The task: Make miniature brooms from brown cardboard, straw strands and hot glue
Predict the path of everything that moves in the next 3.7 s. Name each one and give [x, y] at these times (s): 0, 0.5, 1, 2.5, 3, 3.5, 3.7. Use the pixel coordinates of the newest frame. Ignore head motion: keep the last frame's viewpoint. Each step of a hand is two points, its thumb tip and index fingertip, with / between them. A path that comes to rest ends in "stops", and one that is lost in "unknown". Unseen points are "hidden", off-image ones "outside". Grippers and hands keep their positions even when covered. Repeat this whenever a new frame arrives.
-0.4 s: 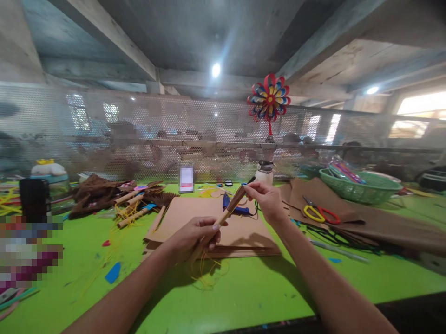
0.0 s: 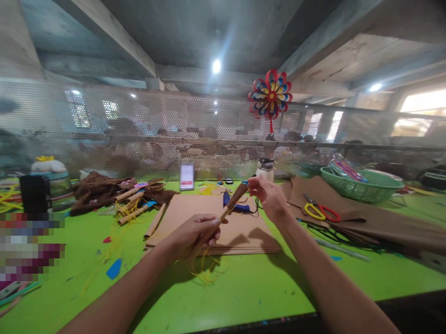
miniature broom with rolled cardboard handle: [229, 208] [233, 209] [233, 210] [191, 192] [161, 181] [162, 179] [172, 182]
long yellow strand: [207, 266] [205, 270] [205, 270] [208, 233] [196, 227] [191, 226] [194, 223]
left hand: [219, 221]/[227, 225] [220, 226]/[227, 231] [219, 227]/[227, 232] [195, 200]/[198, 199] [171, 190]/[171, 191] [166, 184]/[174, 183] [173, 186]/[183, 186]
right hand: [258, 178]/[248, 181] [246, 188]/[243, 186] [245, 191]/[245, 186] [203, 243]/[204, 248] [247, 219]/[247, 219] [279, 182]/[278, 177] [268, 180]/[266, 175]

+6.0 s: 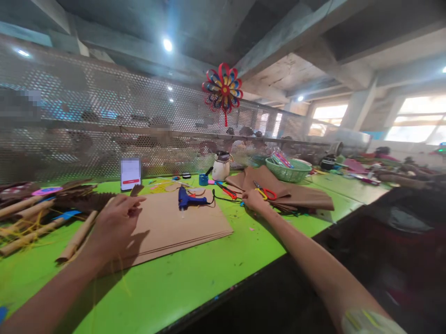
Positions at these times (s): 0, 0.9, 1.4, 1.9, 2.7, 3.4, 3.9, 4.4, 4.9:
miniature broom with rolled cardboard handle: [127, 201] [117, 219] stops
long yellow strand: [123, 270] [125, 285] stops
small brown paper square: hidden hidden hidden hidden [284, 199] [279, 185] [174, 225] [167, 220] [170, 231]
right hand: [246, 200]/[243, 200] [293, 199]/[291, 201] [288, 206]/[286, 208] unknown

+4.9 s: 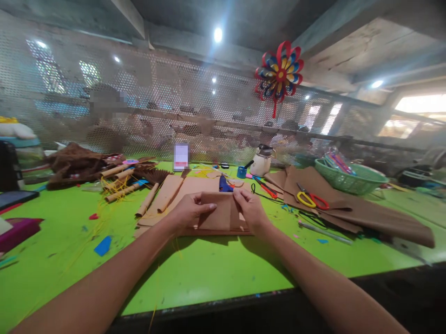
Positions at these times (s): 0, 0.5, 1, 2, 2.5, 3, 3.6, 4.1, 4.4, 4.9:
small brown paper square: [215, 212] [212, 204] [212, 201] [209, 199] [208, 199] [208, 201] [202, 204] [201, 209] [206, 215] [199, 214]
small brown paper square: [235, 214] hidden hidden hidden [211, 219] [217, 205] [225, 189] [244, 182] [223, 193] [215, 195]
left hand: [219, 207]/[219, 201] [214, 200]/[212, 191] [215, 197]/[214, 194] unknown
right hand: [234, 192]/[232, 201] [220, 209]/[220, 213] [221, 209]/[223, 212] [350, 229]/[341, 225] [354, 227]/[348, 226] [249, 210]/[245, 210] [232, 186]/[233, 197] [247, 179]/[245, 178] [226, 197]/[221, 197] [212, 213]/[209, 214]

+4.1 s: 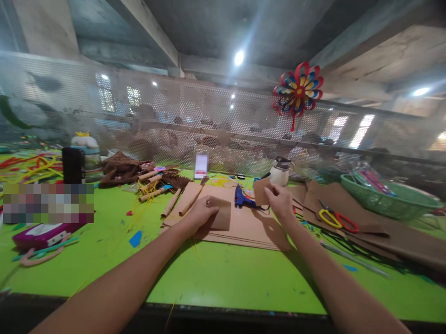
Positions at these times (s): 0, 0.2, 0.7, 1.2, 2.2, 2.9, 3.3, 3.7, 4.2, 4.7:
small brown paper square: [219, 214] [222, 221] [217, 219] [210, 212] [217, 201] [232, 207] [237, 203] [239, 203] [239, 202] [242, 201]
small brown paper square: [261, 192] [240, 201] [233, 201] [227, 201] stops
left hand: [222, 209]/[221, 205] [224, 214]/[224, 213] [217, 209]/[221, 209] [209, 206]/[210, 206] [216, 198]/[213, 202] [223, 189]/[226, 194] [224, 196]/[221, 194] [223, 193]/[220, 193] [225, 190]/[218, 200] [243, 217]/[243, 206]
right hand: [264, 189]/[262, 188] [243, 205]/[238, 205] [228, 220]/[225, 221] [251, 206]/[251, 202] [248, 205]/[247, 202] [242, 197]/[235, 201] [246, 194]/[240, 192] [248, 193]/[241, 192] [249, 193]/[242, 195] [249, 191]/[250, 205]

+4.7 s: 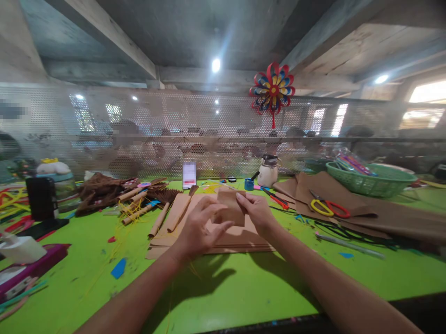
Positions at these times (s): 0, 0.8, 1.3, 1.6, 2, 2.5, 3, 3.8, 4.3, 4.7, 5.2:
small brown paper square: [231, 207] [227, 220] [226, 225] [226, 229] [226, 229] [227, 236] [227, 238] [231, 238] [233, 238] [230, 238] [230, 234]
left hand: [232, 225]/[231, 213] [222, 209]/[227, 204] [222, 212]/[226, 205] [222, 214]/[225, 208] [220, 216]/[223, 209] [225, 216]/[227, 224] [228, 220]/[226, 231] [229, 219]/[224, 232] [231, 222]/[230, 228] [230, 221]/[228, 232] [228, 220]/[224, 227]
right hand: [236, 196]/[240, 210] [234, 197]/[234, 208] [230, 211]/[226, 205] [231, 212]/[227, 206] [232, 212]/[229, 209] [230, 219]/[226, 217] [233, 219]/[229, 215] [233, 212]/[230, 214] [227, 217]/[232, 220] [228, 214]/[233, 221] [230, 210]/[240, 221]

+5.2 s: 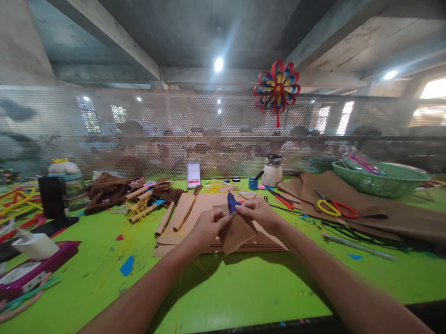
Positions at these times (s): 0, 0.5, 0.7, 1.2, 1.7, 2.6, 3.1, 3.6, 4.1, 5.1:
small brown paper square: [236, 233] [240, 232] [240, 233] [242, 235] [242, 233] [237, 240] [236, 243] [234, 245] [233, 246] [237, 244]
left hand: [234, 219]/[230, 226] [236, 219]/[233, 228] [237, 220]/[233, 230] [238, 222]/[234, 232] [232, 219]/[227, 230] [231, 226]/[230, 230] [230, 227]/[223, 235] [234, 228]/[228, 234] [234, 228]/[226, 237] [231, 231]/[225, 237]
right hand: [236, 209]/[246, 220] [235, 213]/[238, 217] [236, 211]/[241, 216] [236, 217]/[240, 218] [238, 211]/[243, 220] [238, 220]/[242, 227] [238, 224]/[248, 230] [236, 223]/[245, 229] [232, 229]/[241, 232] [236, 229]/[239, 231]

